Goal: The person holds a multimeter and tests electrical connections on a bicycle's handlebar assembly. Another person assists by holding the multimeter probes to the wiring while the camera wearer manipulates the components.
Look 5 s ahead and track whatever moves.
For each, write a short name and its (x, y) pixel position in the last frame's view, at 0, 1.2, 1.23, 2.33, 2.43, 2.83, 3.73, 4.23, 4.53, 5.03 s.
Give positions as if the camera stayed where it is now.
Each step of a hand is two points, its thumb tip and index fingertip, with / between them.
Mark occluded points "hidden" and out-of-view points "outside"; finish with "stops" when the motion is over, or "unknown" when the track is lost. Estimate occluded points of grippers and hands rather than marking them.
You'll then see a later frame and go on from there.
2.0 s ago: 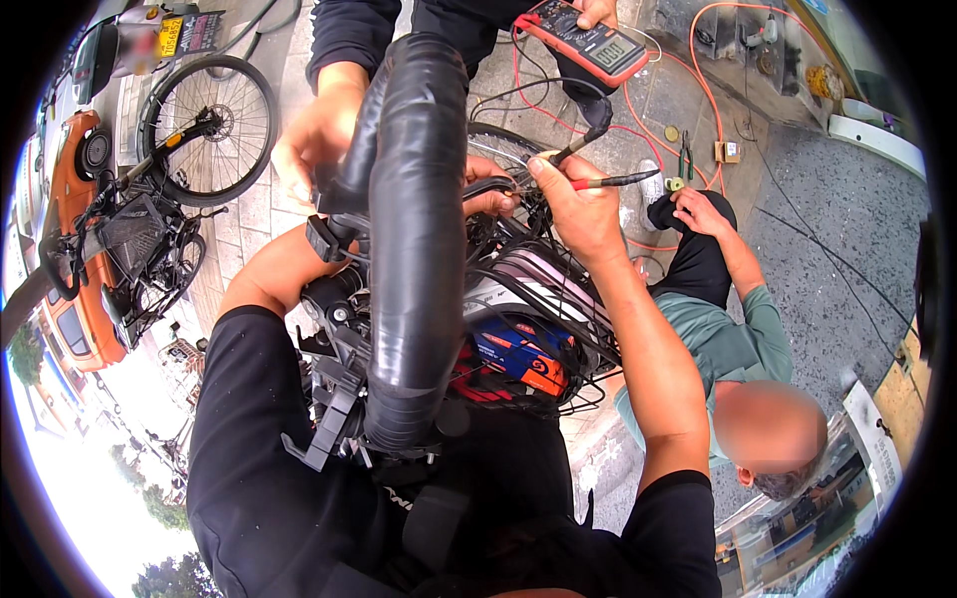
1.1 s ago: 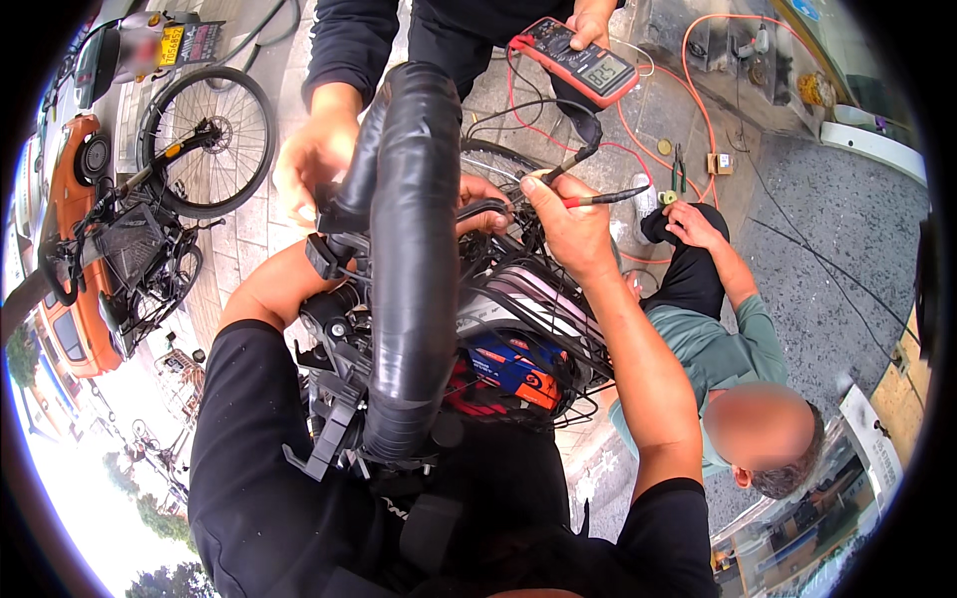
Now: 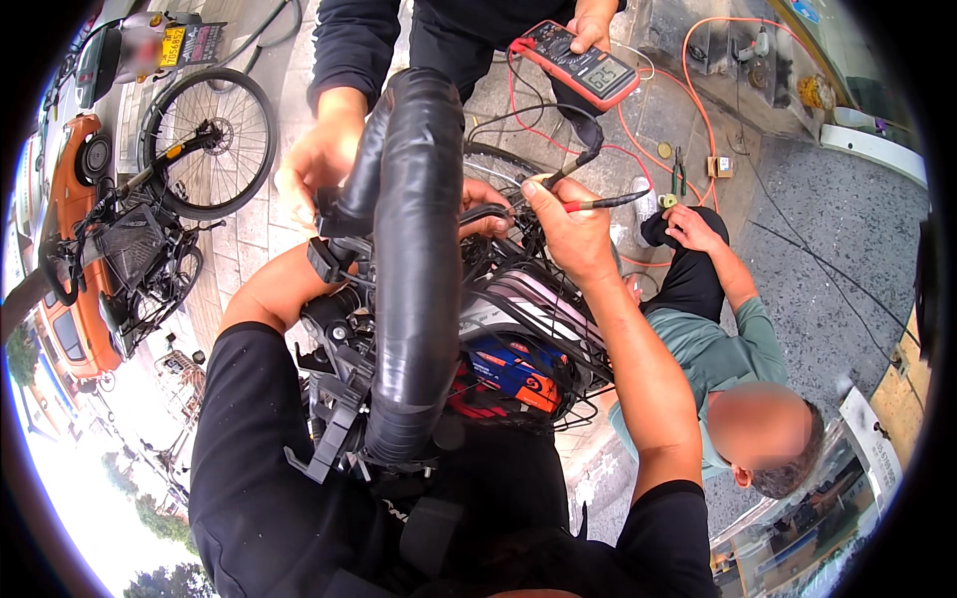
right hand: (531, 187)/(529, 198) (531, 186)/(530, 196) (531, 187)/(530, 196) (528, 185)/(540, 211) (528, 187)/(541, 213) (528, 185)/(530, 200) stops

